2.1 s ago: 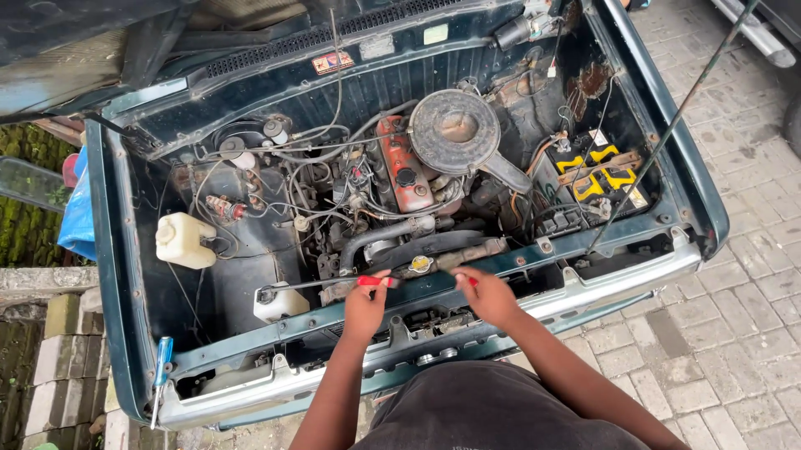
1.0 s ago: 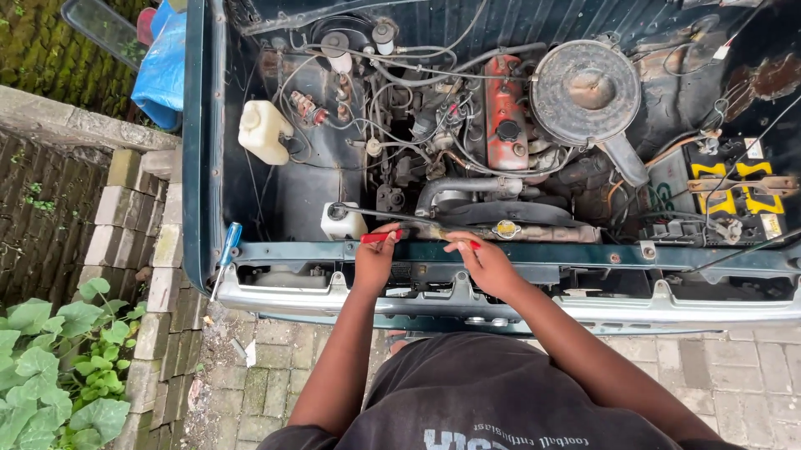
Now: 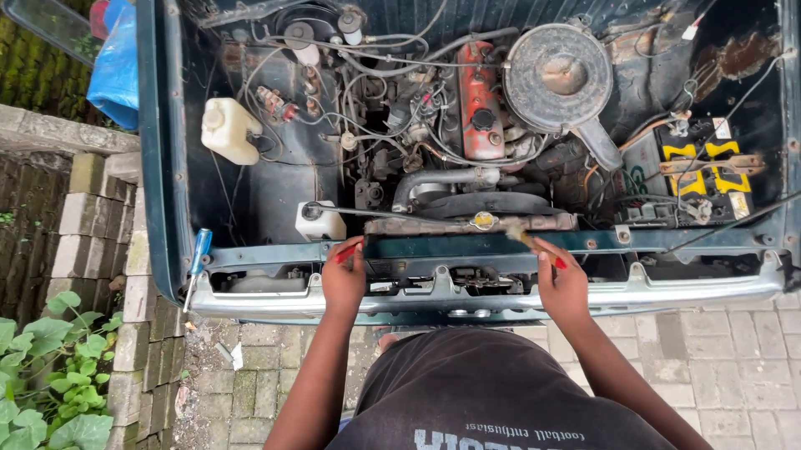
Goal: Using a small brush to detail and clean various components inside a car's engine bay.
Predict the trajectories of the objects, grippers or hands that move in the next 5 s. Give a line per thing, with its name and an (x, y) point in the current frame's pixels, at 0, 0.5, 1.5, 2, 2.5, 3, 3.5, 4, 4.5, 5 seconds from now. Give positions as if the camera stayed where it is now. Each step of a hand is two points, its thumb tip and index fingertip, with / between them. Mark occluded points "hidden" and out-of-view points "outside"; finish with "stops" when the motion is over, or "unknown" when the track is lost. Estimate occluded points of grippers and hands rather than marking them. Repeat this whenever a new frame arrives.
red brush with dark bristles: (350, 251) (418, 271) (437, 276) (405, 280) (390, 285) (349, 292) (252, 298) (253, 305) (263, 296) (292, 270)
wooden brush with red tip: (536, 246) (499, 272) (487, 262) (469, 269) (455, 295) (424, 278) (376, 285) (322, 287) (354, 266) (438, 267)
left hand: (357, 246)/(362, 238) (424, 270)/(434, 263) (444, 277)/(451, 267) (415, 286)/(420, 278) (400, 287)/(408, 279) (355, 296)/(359, 292) (259, 295)/(266, 285) (261, 299)/(267, 291) (272, 292)/(281, 282) (302, 265)/(314, 260)
right hand: (545, 255)/(533, 238) (505, 281)/(492, 268) (486, 266)/(485, 267) (474, 271)/(469, 271) (455, 287)/(461, 304) (432, 282)/(423, 276) (384, 284)/(376, 278) (321, 284)/(320, 298) (367, 267)/(356, 260) (446, 274)/(432, 279)

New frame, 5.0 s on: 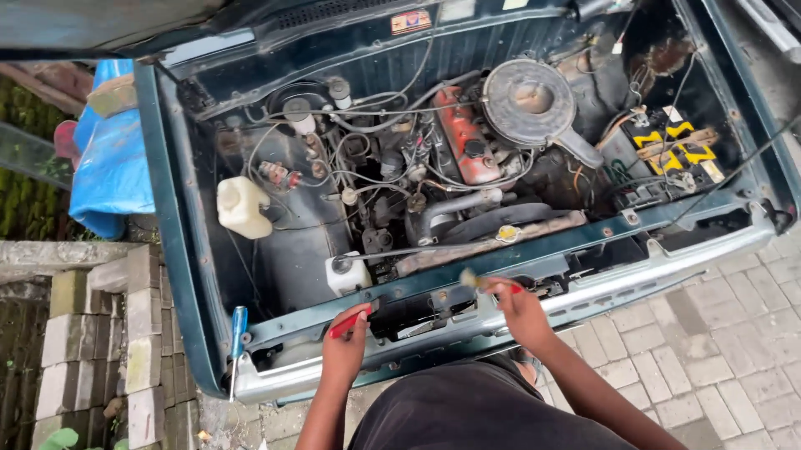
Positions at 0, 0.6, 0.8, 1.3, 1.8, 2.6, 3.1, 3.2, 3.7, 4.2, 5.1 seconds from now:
red brush with dark bristles: (352, 321) (406, 292) (431, 282) (478, 278) (471, 270) (482, 267) (438, 263) (450, 265) (475, 266) (459, 267) (472, 267)
wooden brush with red tip: (489, 284) (603, 241) (637, 231) (628, 237) (633, 250) (655, 227) (623, 211) (602, 221) (573, 220) (559, 235) (558, 227)
left hand: (362, 313)/(369, 306) (412, 284)/(417, 275) (436, 275)/(437, 262) (483, 269)/(483, 255) (475, 260)/(478, 250) (490, 260)/(494, 251) (444, 254)/(442, 252) (457, 256)/(461, 247) (481, 256)/(491, 247) (463, 265)/(469, 250) (477, 261)/(484, 247)
right hand: (502, 286)/(483, 298) (613, 246)/(599, 234) (650, 235)/(634, 224) (644, 237)/(622, 239) (659, 238)/(626, 250) (676, 231)/(650, 227) (634, 210)/(623, 216) (602, 224)/(594, 222) (580, 228)/(567, 220) (574, 236)/(555, 238) (580, 224)/(555, 225)

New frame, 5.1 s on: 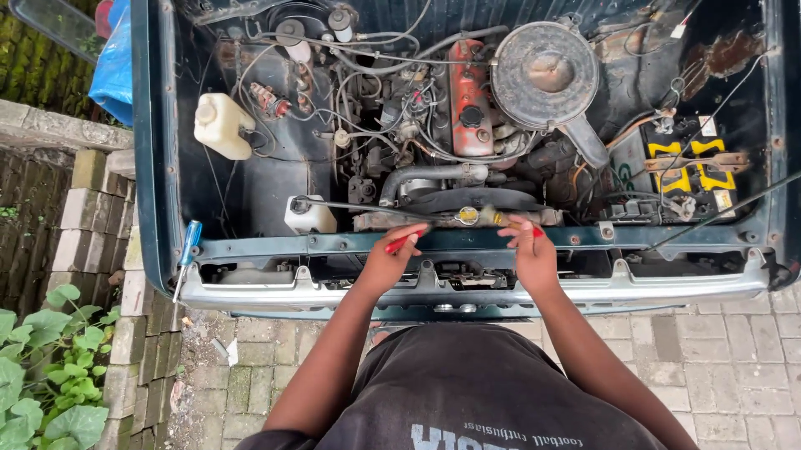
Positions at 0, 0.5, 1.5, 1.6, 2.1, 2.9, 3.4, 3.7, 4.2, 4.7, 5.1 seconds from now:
red brush with dark bristles: (405, 240) (370, 238) (402, 232) (404, 233) (396, 244) (363, 253) (349, 263) (348, 266) (348, 267) (367, 255) (393, 251)
wooden brush with red tip: (509, 222) (507, 227) (549, 222) (539, 223) (484, 201) (437, 188) (408, 192) (401, 187) (405, 222) (465, 235) (499, 252)
left hand: (412, 235)/(424, 224) (375, 231)/(382, 217) (406, 227)/(416, 217) (409, 228)/(418, 217) (397, 238)/(408, 228) (366, 247)/(376, 232) (355, 255)/(364, 241) (350, 259)/(361, 245) (350, 259)/(359, 246) (371, 252)/(381, 238) (401, 246)/(410, 234)
right hand: (530, 225)/(509, 220) (528, 227)/(506, 224) (568, 230)/(549, 220) (556, 232)/(541, 224) (497, 194)/(485, 217) (438, 185)/(444, 204) (409, 186)/(414, 207) (403, 185)/(401, 200) (412, 227)/(405, 223) (472, 231)/(481, 250) (518, 258)/(500, 250)

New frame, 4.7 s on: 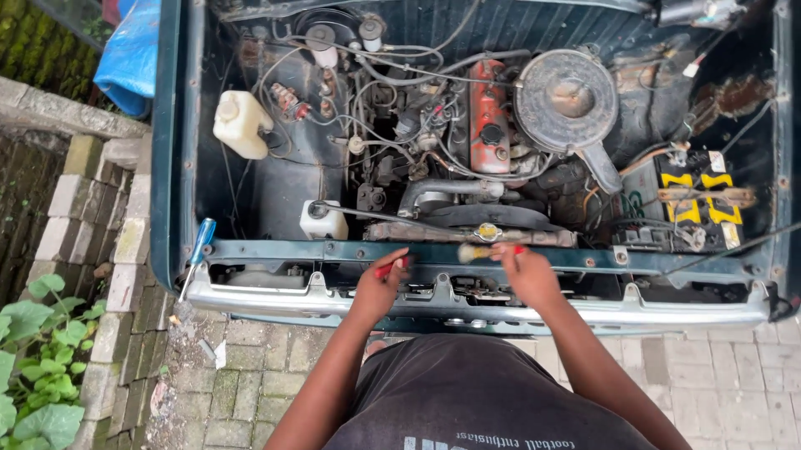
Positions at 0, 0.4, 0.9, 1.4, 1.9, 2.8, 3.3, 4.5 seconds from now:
red brush with dark bristles: (392, 266) (418, 264) (475, 246) (465, 224) (464, 224) (467, 227) (466, 226) (342, 243)
wooden brush with red tip: (489, 252) (522, 271) (582, 252) (568, 243) (549, 225) (513, 205) (555, 214) (433, 207)
left hand: (397, 263)/(407, 250) (427, 259)/(435, 247) (477, 241)/(488, 228) (477, 219)/(468, 212) (476, 218)/(466, 215) (477, 218)/(467, 217) (476, 218)/(466, 217) (342, 231)/(354, 227)
right hand: (499, 249)/(504, 268) (543, 279)/(524, 269) (582, 260)/(577, 248) (578, 253)/(565, 242) (543, 223)/(549, 241) (514, 197)/(519, 222) (549, 212)/(558, 239) (433, 202)/(443, 220)

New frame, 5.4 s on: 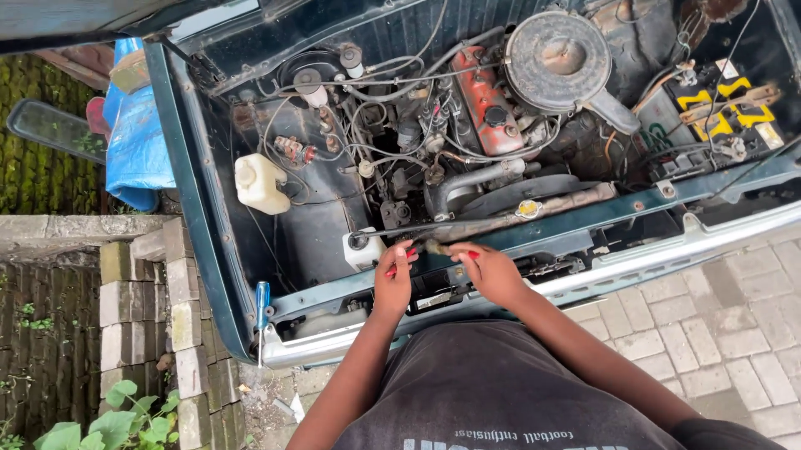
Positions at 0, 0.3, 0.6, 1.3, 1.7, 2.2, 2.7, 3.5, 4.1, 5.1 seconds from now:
red brush with dark bristles: (403, 259) (401, 266) (407, 265) (415, 262) (451, 257) (494, 249) (503, 243) (462, 256) (393, 265) (514, 239)
wooden brush with red tip: (451, 251) (492, 234) (478, 240) (537, 230) (631, 197) (642, 186) (597, 212) (579, 216) (488, 225) (566, 221)
left hand: (398, 249)/(412, 242) (390, 258)/(401, 244) (400, 257)/(407, 241) (406, 258)/(416, 244) (449, 255)/(453, 246) (494, 244)/(494, 233) (505, 242)/(507, 228) (467, 240)/(482, 242) (395, 254)/(408, 254) (538, 275)/(520, 226)
right hand: (460, 253)/(450, 250) (489, 244)/(491, 234) (481, 247)/(479, 238) (540, 230)/(541, 252) (643, 204)/(620, 196) (653, 188)/(623, 193) (610, 203)/(580, 215) (597, 205)/(568, 214) (486, 229)/(477, 225) (560, 253)/(554, 224)

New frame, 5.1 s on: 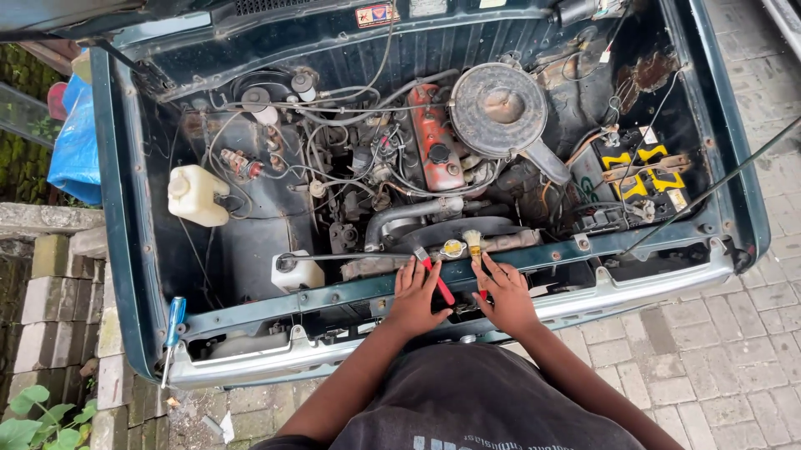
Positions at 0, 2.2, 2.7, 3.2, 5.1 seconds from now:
right hand: (477, 293)/(472, 264) (552, 238)/(595, 195) unknown

